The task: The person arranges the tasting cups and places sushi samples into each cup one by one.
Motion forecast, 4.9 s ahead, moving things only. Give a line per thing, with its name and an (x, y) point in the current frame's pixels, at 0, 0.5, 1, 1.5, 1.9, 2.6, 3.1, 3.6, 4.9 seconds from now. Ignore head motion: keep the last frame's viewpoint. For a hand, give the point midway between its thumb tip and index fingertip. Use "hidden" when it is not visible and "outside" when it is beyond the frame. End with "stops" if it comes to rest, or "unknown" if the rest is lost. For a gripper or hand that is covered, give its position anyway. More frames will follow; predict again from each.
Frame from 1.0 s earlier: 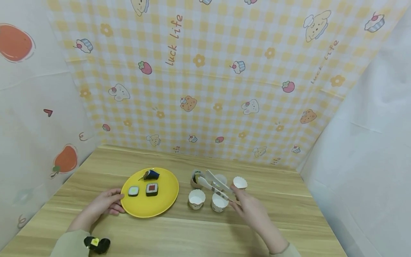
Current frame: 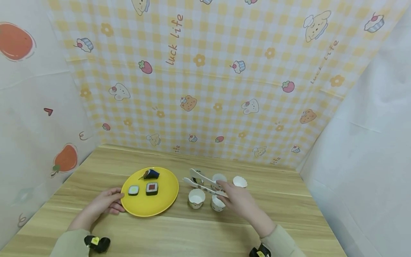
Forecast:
white serving tongs: (205, 183) (197, 181) (190, 179) (183, 179) (178, 178) (173, 178) (170, 177) (167, 177) (162, 175)
right hand: (215, 191) (207, 189) (199, 185) (192, 185) (188, 185) (183, 183) (179, 182) (175, 181) (169, 179)

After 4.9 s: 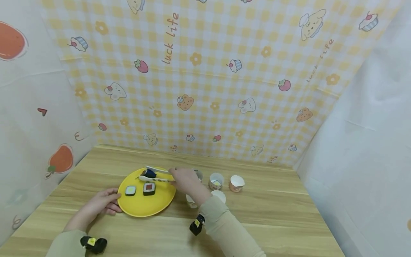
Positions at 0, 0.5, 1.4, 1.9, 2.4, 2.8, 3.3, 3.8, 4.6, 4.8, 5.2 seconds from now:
white serving tongs: (159, 175) (159, 175) (160, 174) (162, 174) (163, 174) (165, 175) (170, 176) (178, 178) (191, 179) (194, 179) (202, 181)
cone-shaped sushi hand roll: (148, 173) (149, 173) (150, 172) (152, 171) (154, 172) (155, 172) (159, 173) (166, 173) (179, 173) (182, 173) (189, 173)
right hand: (166, 179) (166, 179) (169, 179) (171, 179) (175, 180) (177, 181) (183, 183) (190, 184) (204, 187) (207, 188) (213, 190)

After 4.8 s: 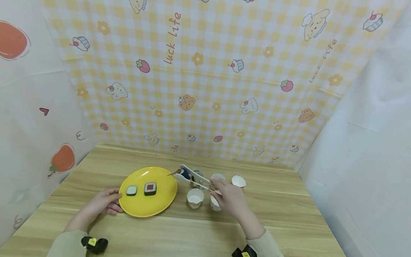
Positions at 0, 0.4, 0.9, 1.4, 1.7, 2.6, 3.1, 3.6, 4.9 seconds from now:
white serving tongs: (195, 180) (203, 182) (211, 182) (220, 183) (223, 182) (237, 182) (243, 183) (247, 184) (250, 187)
cone-shaped sushi hand roll: (184, 173) (190, 174) (198, 173) (207, 173) (211, 172) (225, 171) (231, 172) (235, 173) (238, 177)
right hand: (208, 189) (214, 191) (222, 192) (231, 193) (234, 193) (246, 194) (253, 194) (256, 195) (259, 197)

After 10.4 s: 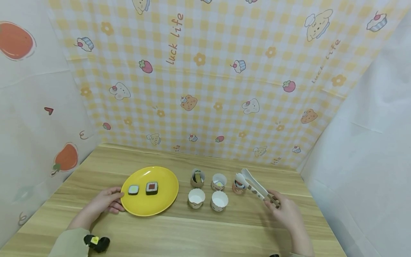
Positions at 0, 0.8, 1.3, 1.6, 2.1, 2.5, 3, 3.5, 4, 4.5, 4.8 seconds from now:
white serving tongs: (256, 187) (247, 185) (237, 185) (232, 186) (225, 186) (218, 185) (210, 186) (204, 186) (196, 187) (188, 188) (185, 187)
right hand: (265, 197) (256, 196) (248, 195) (243, 195) (237, 195) (231, 193) (224, 194) (215, 192) (208, 191) (200, 190) (196, 190)

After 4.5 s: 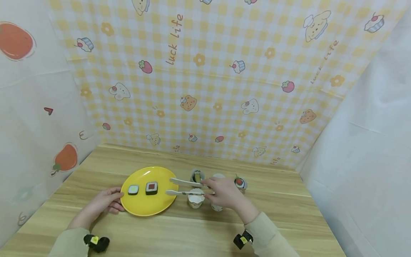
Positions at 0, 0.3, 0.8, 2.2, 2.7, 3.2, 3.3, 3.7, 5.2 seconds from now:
white serving tongs: (188, 188) (185, 187) (181, 188) (173, 185) (172, 185) (170, 186) (170, 186) (170, 187) (175, 187)
right hand: (199, 190) (196, 190) (190, 189) (183, 185) (182, 184) (181, 186) (181, 187) (181, 188) (186, 190)

